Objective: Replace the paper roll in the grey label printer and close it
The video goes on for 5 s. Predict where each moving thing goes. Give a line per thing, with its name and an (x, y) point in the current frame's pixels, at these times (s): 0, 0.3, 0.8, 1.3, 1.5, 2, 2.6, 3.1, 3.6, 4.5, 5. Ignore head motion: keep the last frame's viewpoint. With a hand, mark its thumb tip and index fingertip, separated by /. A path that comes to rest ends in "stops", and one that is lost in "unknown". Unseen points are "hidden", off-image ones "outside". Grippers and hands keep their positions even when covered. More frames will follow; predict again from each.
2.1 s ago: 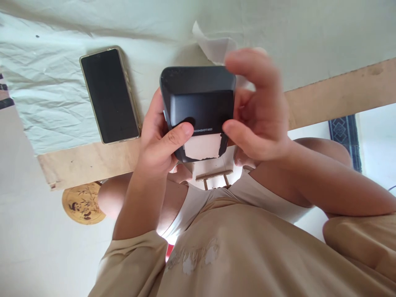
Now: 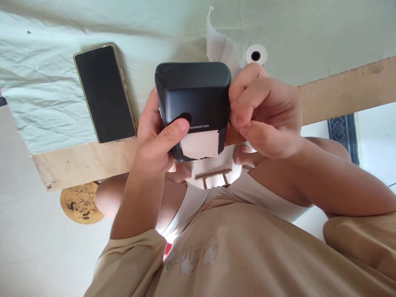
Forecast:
grey label printer: (194, 109) (193, 109) (194, 109) (193, 109) (193, 110) (193, 110) (196, 109) (197, 108) (194, 100) (198, 103) (199, 102)
paper roll with wide black core: hidden hidden hidden hidden hidden hidden hidden hidden (199, 104) (288, 48) (331, 21)
left hand: (184, 122)/(186, 98) (182, 121)/(183, 96) (183, 123)/(184, 97) (183, 122)/(186, 95) (181, 121)/(184, 94) (173, 116)/(183, 89) (153, 97)/(183, 83) (153, 94)/(183, 79) (169, 100)/(178, 69) (171, 105)/(179, 77) (174, 107)/(185, 78)
right hand: (234, 128)/(235, 127) (238, 132)/(242, 132) (239, 136)/(244, 136) (234, 126)/(233, 134) (230, 124)/(231, 130) (228, 129)/(227, 128) (219, 134)/(210, 107) (218, 133)/(212, 100) (248, 39)/(239, 64) unknown

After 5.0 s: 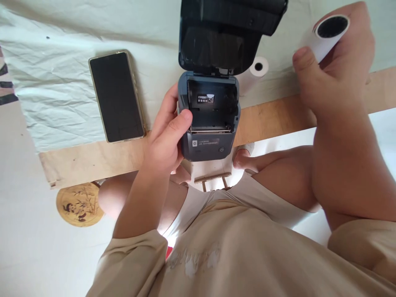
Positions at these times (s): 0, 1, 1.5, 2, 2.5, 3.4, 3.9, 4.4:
paper roll with wide black core: (325, 39) (303, 48) stops
paper roll with narrow core: (254, 73) (257, 79) (259, 80) (260, 80) (256, 84) (277, 66) (216, 109) (215, 112)
left hand: (187, 110)/(196, 84) (186, 110)/(196, 88) (188, 108)/(196, 87) (186, 107)/(195, 84) (187, 106)/(196, 85) (187, 107)/(196, 85) (183, 110)/(195, 92) (191, 118)/(192, 88)
right hand: (288, 58)/(306, 40) (242, 94)/(255, 60) (255, 84)/(256, 58) (266, 78)/(256, 63) (262, 77)/(248, 66) (261, 93)/(263, 50) (224, 112)/(200, 95) (219, 114)/(212, 107)

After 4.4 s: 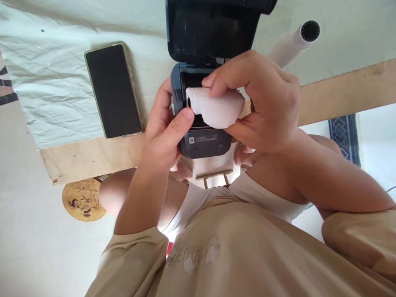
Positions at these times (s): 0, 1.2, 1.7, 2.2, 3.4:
paper roll with narrow core: (213, 105) (206, 113) (208, 116) (209, 117) hidden
left hand: (187, 111)/(189, 80) (200, 128)/(191, 79) (196, 127)/(192, 83) (205, 131)/(190, 79) (196, 133)/(191, 80)
right hand: (217, 107)/(210, 99) (219, 159)/(214, 129) (209, 130)/(210, 109) (254, 75)/outside unknown

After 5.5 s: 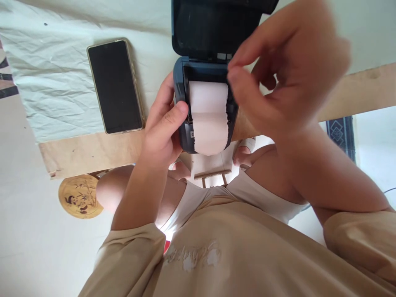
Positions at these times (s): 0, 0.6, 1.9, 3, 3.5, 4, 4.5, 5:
paper roll with wide black core: (296, 44) (296, 44) (296, 44) (237, 97) (212, 93) (207, 110) (209, 113) hidden
paper roll with narrow core: (209, 101) hidden (259, 75) stops
left hand: (181, 101)/(192, 67) (182, 95)/(200, 77) (183, 95)/(199, 73) (185, 97)/(198, 82) (187, 100)/(199, 78) (200, 123)/(195, 77) (205, 132)/(194, 80) (203, 135)/(193, 77)

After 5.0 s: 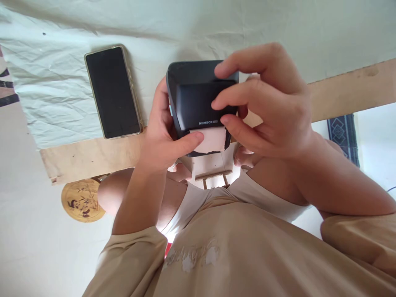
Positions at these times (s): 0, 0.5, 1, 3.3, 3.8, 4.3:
paper roll with wide black core: hidden hidden hidden (206, 106) (211, 115) hidden
left hand: (200, 139)/(188, 82) (194, 122)/(192, 90) (196, 120)/(192, 91) (181, 103)/(195, 82) (184, 109)/(199, 95) (180, 106)/(188, 112)
right hand: (231, 119)/(215, 108) (222, 123)/(208, 109) (222, 121)/(211, 111) unknown

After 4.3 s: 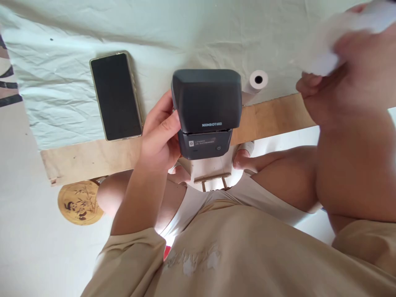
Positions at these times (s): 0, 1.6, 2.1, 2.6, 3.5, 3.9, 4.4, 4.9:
paper roll with narrow core: (255, 84) (263, 82) (252, 88) hidden (208, 114) (208, 121) stops

